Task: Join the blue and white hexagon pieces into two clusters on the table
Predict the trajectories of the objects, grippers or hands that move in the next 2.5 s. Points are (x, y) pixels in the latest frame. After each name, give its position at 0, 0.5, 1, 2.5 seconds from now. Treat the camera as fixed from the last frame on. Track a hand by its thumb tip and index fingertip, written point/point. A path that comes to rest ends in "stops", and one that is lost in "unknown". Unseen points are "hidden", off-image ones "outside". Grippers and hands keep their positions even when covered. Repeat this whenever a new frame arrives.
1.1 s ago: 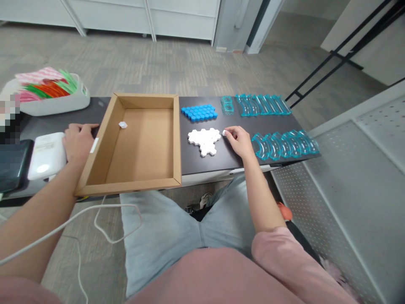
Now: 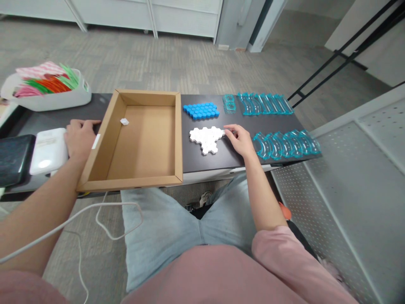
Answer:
white hexagon piece: (125, 122) (125, 122) (127, 122) (186, 136)
left hand: (99, 128)/(96, 123) (103, 129)/(100, 123) (109, 130)/(103, 122) (97, 127)/(97, 123)
right hand: (224, 131)/(222, 128) (179, 126)/(177, 124) (130, 125)/(128, 122) (185, 139)/(188, 135)

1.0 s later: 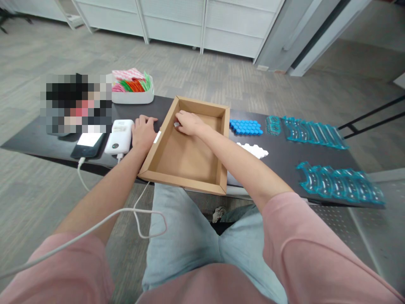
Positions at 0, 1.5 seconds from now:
white hexagon piece: (177, 124) (227, 149)
left hand: (161, 128)/(157, 120) (152, 124)/(151, 120)
right hand: (178, 127)/(176, 125) (224, 151)/(228, 148)

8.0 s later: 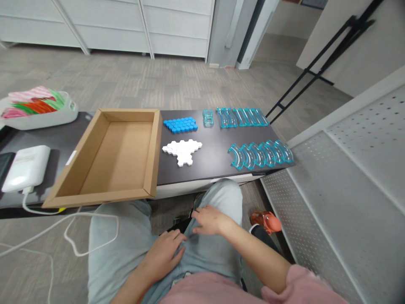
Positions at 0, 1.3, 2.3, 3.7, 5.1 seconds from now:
handful of white hexagon pieces: hidden hidden (198, 144) (198, 143) (113, 168)
left hand: (182, 251)/(188, 248) (179, 249)/(182, 248) (166, 268)/(170, 256) (167, 265)/(171, 253) (169, 266)/(171, 254)
right hand: (193, 234)/(194, 220) (192, 214)/(192, 209) (200, 154)/(197, 134) (193, 145)/(194, 142) (93, 161)/(103, 152)

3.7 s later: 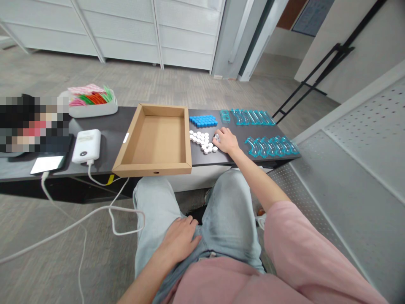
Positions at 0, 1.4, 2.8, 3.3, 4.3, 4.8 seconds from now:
handful of white hexagon pieces: (216, 138) (151, 151) (156, 151) stops
handful of white hexagon pieces: (207, 146) (207, 146) (206, 142) (210, 143) (211, 143) (197, 134)
right hand: (213, 139)/(213, 136) (143, 142)/(146, 137) (200, 146)/(202, 136) (204, 148)/(209, 138) (208, 144)/(212, 145) (188, 130)/(193, 135)

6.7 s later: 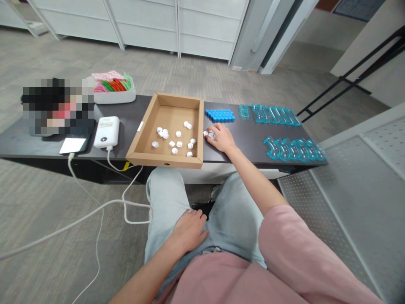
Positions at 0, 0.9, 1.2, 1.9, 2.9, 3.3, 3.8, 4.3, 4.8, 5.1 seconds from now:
handful of white hexagon pieces: (210, 133) (174, 129) (173, 140) hidden hidden hidden hidden hidden hidden hidden
handful of blue hexagon pieces: (227, 115) (227, 115) (227, 115) (227, 115) (221, 117) (220, 122) (222, 131) (223, 131) (225, 132) (229, 130)
left hand: (207, 231)/(204, 223) (209, 231)/(205, 224) (208, 232)/(205, 223) (206, 229)/(203, 221) (202, 209)/(204, 208) (198, 200)/(201, 201) (183, 192)/(189, 185) (135, 126)/(132, 115) (133, 126)/(135, 124) (137, 127)/(142, 126)
right hand: (207, 137)/(206, 133) (166, 132)/(164, 127) (171, 130)/(169, 124) (175, 139)/(170, 130) (212, 127)/(219, 111) (212, 129)/(218, 116) (216, 134)/(220, 126) (219, 133)/(220, 131) (221, 132)/(222, 132) (224, 130)/(225, 130)

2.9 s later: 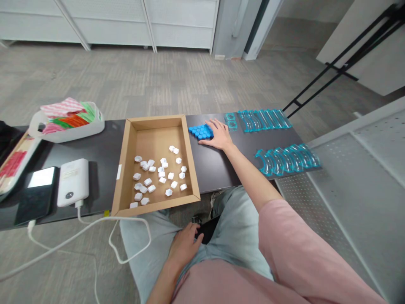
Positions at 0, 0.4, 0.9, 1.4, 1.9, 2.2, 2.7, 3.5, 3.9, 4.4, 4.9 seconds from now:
handful of blue hexagon pieces: (208, 131) (207, 137) (209, 147) (211, 147) (214, 147) (217, 145) (171, 161) (154, 181) stops
handful of blue hexagon pieces: (199, 131) (199, 131) (199, 131) (199, 131) (199, 131) (199, 131) (199, 131) (199, 131) (196, 139) (202, 149) (206, 156)
left hand: (200, 236)/(202, 231) (194, 231)/(197, 229) (173, 242)/(179, 231) (100, 183)/(92, 171) (105, 164)/(109, 160) (111, 163)/(118, 159) (115, 164)/(117, 157) (118, 165)/(117, 158) stops
right hand: (199, 143)/(204, 122) (199, 146)/(204, 129) (204, 151)/(207, 141) (207, 150)/(208, 146) (209, 149)/(210, 147) (212, 147)/(213, 145) (163, 165)/(160, 159) (200, 157)/(207, 133) (192, 150)/(189, 130) (197, 154)/(198, 142) (202, 155)/(205, 154)

